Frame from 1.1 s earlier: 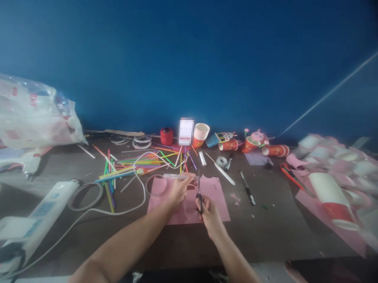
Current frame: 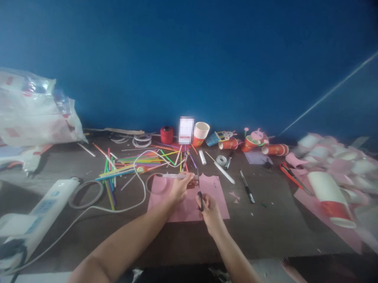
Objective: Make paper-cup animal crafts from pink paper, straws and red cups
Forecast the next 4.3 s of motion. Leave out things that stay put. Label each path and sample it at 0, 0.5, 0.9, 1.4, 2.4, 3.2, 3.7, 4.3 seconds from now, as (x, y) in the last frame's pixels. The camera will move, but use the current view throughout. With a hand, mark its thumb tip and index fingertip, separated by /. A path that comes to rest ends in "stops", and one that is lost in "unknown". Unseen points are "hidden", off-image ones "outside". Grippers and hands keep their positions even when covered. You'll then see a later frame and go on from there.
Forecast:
black-handled scissors: (200, 193) (219, 192) (235, 195) (232, 189) hidden (238, 197) stops
white folded paper strip: (178, 176) (180, 175) (190, 179) (197, 182) (219, 172) (220, 175) stops
pink paper sheet with scalloped edge: (188, 200) (188, 200) (188, 200) (188, 200) (188, 200) (197, 209) (193, 208) (200, 208)
left hand: (195, 173)/(191, 176) (195, 175)/(192, 177) (207, 188)/(203, 186) (211, 198)/(206, 197) (187, 221)/(194, 204) (172, 216)/(176, 196) (167, 212)/(172, 190) (188, 245)/(195, 208)
right hand: (197, 196)/(199, 204) (213, 197)/(218, 202) (236, 201)/(240, 202) (236, 199)/(240, 200) (220, 179)/(219, 175) (209, 219)/(204, 206) (212, 217)/(206, 204) (212, 210)/(208, 195)

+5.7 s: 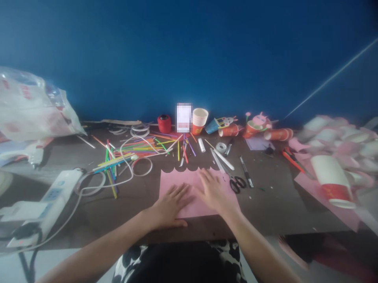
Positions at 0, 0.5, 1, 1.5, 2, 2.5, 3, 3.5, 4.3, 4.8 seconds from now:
small clear tape roll: (221, 147) (221, 147) (221, 147) (219, 147) (175, 183) (173, 185) (174, 186) (171, 185) (176, 185) (177, 186)
left hand: (187, 227)/(194, 197) (186, 228)/(191, 196) (185, 224)/(192, 193) (186, 230)/(193, 195) (197, 240)/(197, 203) (197, 242)/(198, 201) (184, 227)/(186, 224) (173, 208)/(180, 202) (177, 209)/(182, 190) (174, 208)/(182, 190)
right hand: (194, 189)/(197, 173) (181, 198)/(180, 179) (246, 140)/(256, 128) (218, 148)/(223, 138) (175, 187)/(174, 170) (174, 190)/(172, 173) (172, 190)/(174, 173) (174, 190)/(178, 170) (187, 205)/(185, 183) (186, 204)/(186, 187)

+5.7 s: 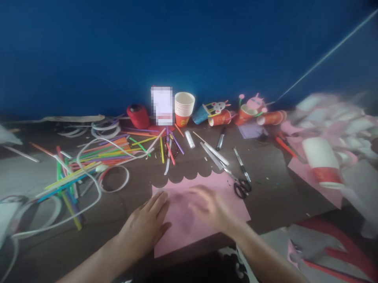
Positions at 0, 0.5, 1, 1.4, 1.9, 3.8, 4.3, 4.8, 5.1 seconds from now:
black and clear pen: (242, 166) (239, 160) (199, 218) (198, 236) (258, 217) (182, 211) (200, 180) (157, 169) (149, 175)
left hand: (166, 219)/(170, 201) (169, 213)/(170, 204) (188, 253)/(182, 246) (178, 279)/outside (141, 266)/(148, 272) (175, 250)/(176, 260) (186, 268)/(174, 212) (187, 261)/(172, 207) (188, 257)/(174, 206)
right hand: (196, 201)/(191, 187) (243, 166)/(244, 166) (186, 246)/(186, 241) (185, 246)/(182, 256) (238, 215)/(224, 205) (184, 221)/(179, 217) (189, 183)/(179, 182) (142, 177)/(150, 184) (135, 186)/(146, 191)

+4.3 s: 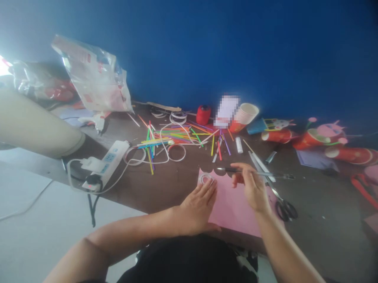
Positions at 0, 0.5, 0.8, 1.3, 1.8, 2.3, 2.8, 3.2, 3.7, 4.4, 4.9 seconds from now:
black and clear pen: (251, 172) (210, 153) (201, 156) (201, 156) (211, 154) (224, 158) (235, 173) (239, 186) (240, 195) (218, 214) (211, 221)
left hand: (222, 230)/(218, 190) (221, 228)/(214, 187) (222, 227)/(215, 188) (221, 226)/(214, 188) (221, 226)/(215, 187) (220, 225)/(216, 187) (220, 230)/(217, 187) (220, 232)/(219, 186) (210, 187)/(220, 174) (209, 183)/(217, 177) (211, 181)/(218, 181)
right hand: (244, 168)/(232, 167) (203, 154)/(204, 162) (195, 158)/(198, 166) (194, 158)/(198, 166) (203, 155)/(204, 163) (216, 158)/(214, 165) (226, 169)/(221, 172) (229, 182)/(225, 185) (231, 189)/(225, 190) (214, 204)/(212, 198) (205, 208)/(200, 204)

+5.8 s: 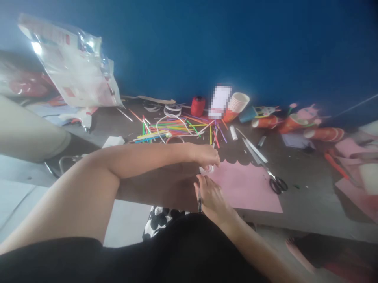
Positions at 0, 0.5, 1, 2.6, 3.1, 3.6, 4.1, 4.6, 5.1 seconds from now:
black and clear pen: (200, 199) (209, 199) (237, 189) (256, 159) (266, 181) (290, 150) (279, 156) (268, 161) (261, 137)
left hand: (207, 167)/(217, 169) (207, 167)/(218, 170) (208, 166)/(219, 169) (250, 139)/(247, 146) (213, 107)/(208, 114) (247, 140)/(242, 144) (247, 145)/(242, 149) (240, 147)/(237, 150) (211, 174)/(212, 156)
right hand: (198, 184)/(196, 176) (206, 189)/(203, 184) (227, 180)/(224, 174) (246, 161)/(245, 170) (256, 165)/(260, 177) (289, 144)/(274, 150) (273, 150)/(262, 153) (261, 158)/(252, 156) (264, 137)/(255, 125)

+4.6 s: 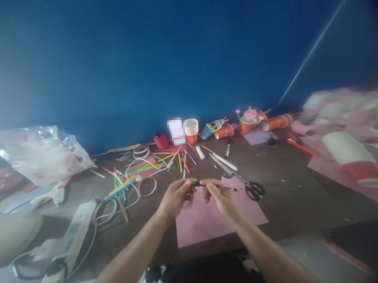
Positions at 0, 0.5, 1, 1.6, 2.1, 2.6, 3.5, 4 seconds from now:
black-handled scissors: (251, 188) (251, 188) (251, 188) (251, 188) (251, 188) (247, 185) (258, 178) (242, 247)
pink paper sheet with scalloped edge: (216, 213) (216, 213) (216, 213) (216, 213) (214, 214) (222, 201) (202, 187) (219, 174)
small clear tape roll: hidden (180, 201) (158, 190) stops
black and clear pen: (215, 186) (222, 153) (220, 154) (220, 154) (220, 154) hidden hidden hidden
left hand: (190, 180)/(195, 180) (184, 210)/(181, 190) (163, 197)/(163, 180) (187, 195)/(188, 187) (193, 197)/(193, 186) (193, 196)/(193, 196) (180, 188)/(179, 190) (207, 183)/(203, 183)
right hand: (210, 184)/(203, 184) (224, 151)/(214, 143) (203, 225)/(196, 211) (201, 235)/(197, 217) (199, 234)/(195, 216) (251, 188)/(252, 185) (253, 187)/(252, 186) (244, 254)/(240, 263)

